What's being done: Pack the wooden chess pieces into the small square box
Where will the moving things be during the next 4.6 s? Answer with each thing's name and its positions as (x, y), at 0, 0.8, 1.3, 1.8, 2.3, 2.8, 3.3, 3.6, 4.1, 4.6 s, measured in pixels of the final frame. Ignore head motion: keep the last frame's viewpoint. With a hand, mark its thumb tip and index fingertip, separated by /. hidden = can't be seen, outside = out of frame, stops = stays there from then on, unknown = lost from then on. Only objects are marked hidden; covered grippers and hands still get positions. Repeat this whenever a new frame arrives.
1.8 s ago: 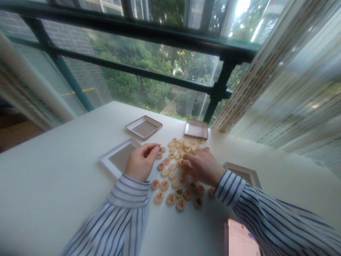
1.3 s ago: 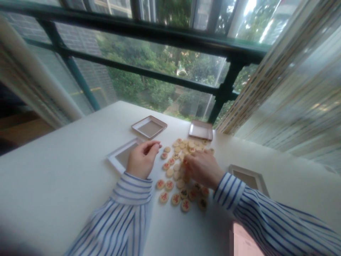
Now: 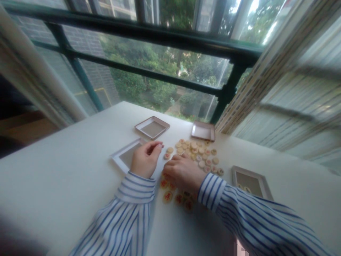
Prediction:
round wooden chess piece, red character: (165, 176) (164, 184) hidden hidden hidden hidden hidden hidden hidden hidden
round wooden chess piece: hidden hidden hidden hidden (193, 160) (198, 158) (198, 160) (201, 161) (209, 166) (202, 174)
left hand: (162, 145)/(162, 143) (172, 152)/(171, 150) (184, 151)/(184, 148) (177, 152)/(178, 149) (178, 152)/(178, 149) (185, 156)/(186, 150) (196, 165)/(197, 157) (196, 166)/(196, 158) (190, 161)/(190, 155) (189, 159)/(189, 154)
right hand: (166, 177)/(170, 177) (215, 144)/(209, 144) (212, 154)/(208, 153) (197, 161)/(197, 159) (195, 160)/(196, 160) (199, 162)/(197, 158) (199, 164)/(197, 160) (202, 166)/(199, 160) (212, 177)/(211, 174) (205, 177)/(205, 176)

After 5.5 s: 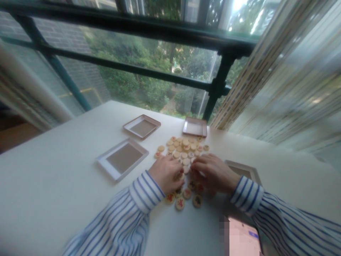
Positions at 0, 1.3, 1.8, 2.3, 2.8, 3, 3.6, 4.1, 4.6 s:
round wooden chess piece, red character: (182, 176) (183, 161) (183, 171) (182, 178) (182, 179) stops
round wooden chess piece, red character: hidden hidden (171, 167) (171, 167) (172, 166) (172, 167) (174, 162) (174, 152) (173, 153)
left hand: (183, 181)/(182, 176) (182, 159)/(184, 156) (175, 152)/(174, 150) (170, 165)/(174, 161) (170, 168)/(175, 164) (170, 169)/(175, 165) (176, 163)/(177, 158) (175, 152)/(174, 151) (174, 152)/(175, 153)
right hand: (196, 175)/(194, 175) (187, 170)/(184, 161) (188, 176)/(185, 174) (185, 181)/(187, 180) (185, 182)/(189, 182) (186, 182)/(189, 181) (187, 179)/(186, 175) (185, 165)/(183, 159) (176, 161)/(174, 155)

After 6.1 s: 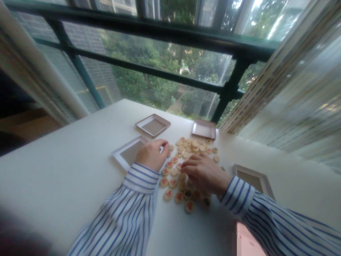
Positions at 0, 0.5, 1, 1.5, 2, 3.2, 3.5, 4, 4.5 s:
round wooden chess piece, red character: (182, 176) (181, 176) (189, 164) (190, 157) (189, 162) hidden hidden hidden hidden
round wooden chess piece, red character: (182, 186) (182, 186) (182, 186) (182, 186) (182, 186) (181, 185) (180, 184) (185, 178) (190, 166)
left hand: (168, 145)/(168, 145) (169, 146)/(170, 145) (172, 147)/(173, 145) (188, 163)/(190, 153) (188, 168)/(190, 162) (176, 160)/(181, 157) (175, 160)/(181, 156) (175, 158)/(183, 153) (188, 174)/(193, 163)
right hand: (188, 177)/(183, 176) (186, 184)/(182, 180) (187, 165)/(183, 166) (193, 155)/(189, 160) (193, 156)/(191, 165) (185, 189)/(185, 187) (182, 187)/(186, 188) (186, 182)/(184, 180) (193, 167)/(189, 164)

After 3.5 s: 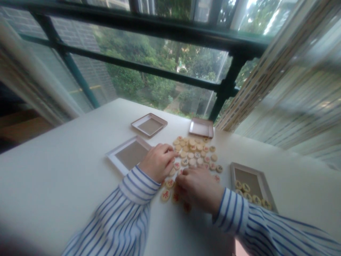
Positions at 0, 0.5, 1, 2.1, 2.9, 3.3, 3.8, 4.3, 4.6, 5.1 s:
round wooden chess piece, red character: (178, 184) (182, 179) (187, 166) (180, 178) (181, 174) stops
round wooden chess piece, black character: hidden hidden hidden hidden (192, 162) (195, 161) (195, 164) (192, 169) hidden hidden
left hand: (172, 160)/(179, 156) (172, 158)/(180, 153) (185, 174)/(190, 163) (181, 183)/(181, 182) (181, 182)/(185, 173) (182, 168)/(184, 160) (177, 162)/(179, 156) (169, 168)/(175, 164) (170, 174)/(176, 171) (171, 173)/(175, 173)
right hand: (180, 187)/(184, 188) (183, 182)/(182, 180) (190, 166)/(186, 164) (196, 175)/(193, 174) (195, 173)/(192, 169) (198, 164)/(190, 156) (197, 170)/(193, 161) (195, 176)/(193, 172) (192, 175)/(190, 173) (190, 175)/(188, 172)

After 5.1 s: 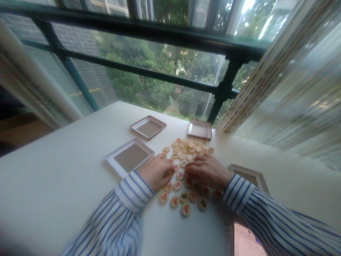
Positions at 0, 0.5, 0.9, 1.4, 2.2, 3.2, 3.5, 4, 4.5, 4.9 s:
round wooden chess piece, black character: hidden hidden hidden hidden hidden hidden hidden (191, 138) (205, 143) (207, 144)
round wooden chess piece, red character: (171, 172) (172, 161) (173, 152) (177, 157) (169, 176) hidden hidden hidden hidden hidden
left hand: (170, 175)/(174, 176) (173, 164)/(177, 160) (173, 155)/(174, 148) (175, 158)/(178, 153) (167, 148)/(166, 144) (190, 148)/(193, 143) (194, 147)/(195, 145) (194, 135)/(194, 136) (206, 140)/(208, 138) (208, 142)/(211, 140)
right hand: (189, 177)/(187, 174) (189, 179)/(188, 175) (190, 179)/(188, 175) (178, 167)/(176, 156) (171, 180)/(176, 180) (214, 157)/(209, 157) (215, 159)/(212, 161) (215, 157)/(211, 157) (207, 149)/(206, 142) (209, 150)/(209, 144)

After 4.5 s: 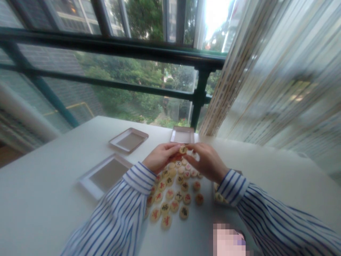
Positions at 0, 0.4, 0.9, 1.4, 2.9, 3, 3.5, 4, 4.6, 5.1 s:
round wooden chess piece, black character: (183, 150) (185, 151) (197, 162) (213, 175) (237, 169) (238, 169) (232, 169) (231, 169) (231, 168) (231, 171)
left hand: (183, 147)/(186, 145) (185, 149)/(189, 147) (198, 164)/(200, 159) (218, 180)/(217, 178) (240, 165)/(240, 169) (239, 166)/(239, 170) (234, 165)/(233, 169) (233, 166)/(231, 170) (232, 166)/(231, 170) (230, 169)/(231, 171)
right hand: (186, 157)/(185, 149) (187, 157)/(187, 151) (198, 168)/(197, 161) (216, 187)/(212, 178) (243, 175)/(236, 167) (242, 175)/(235, 168) (237, 175)/(231, 168) (236, 175)/(231, 167) (236, 176)/(231, 169) (235, 177)/(231, 171)

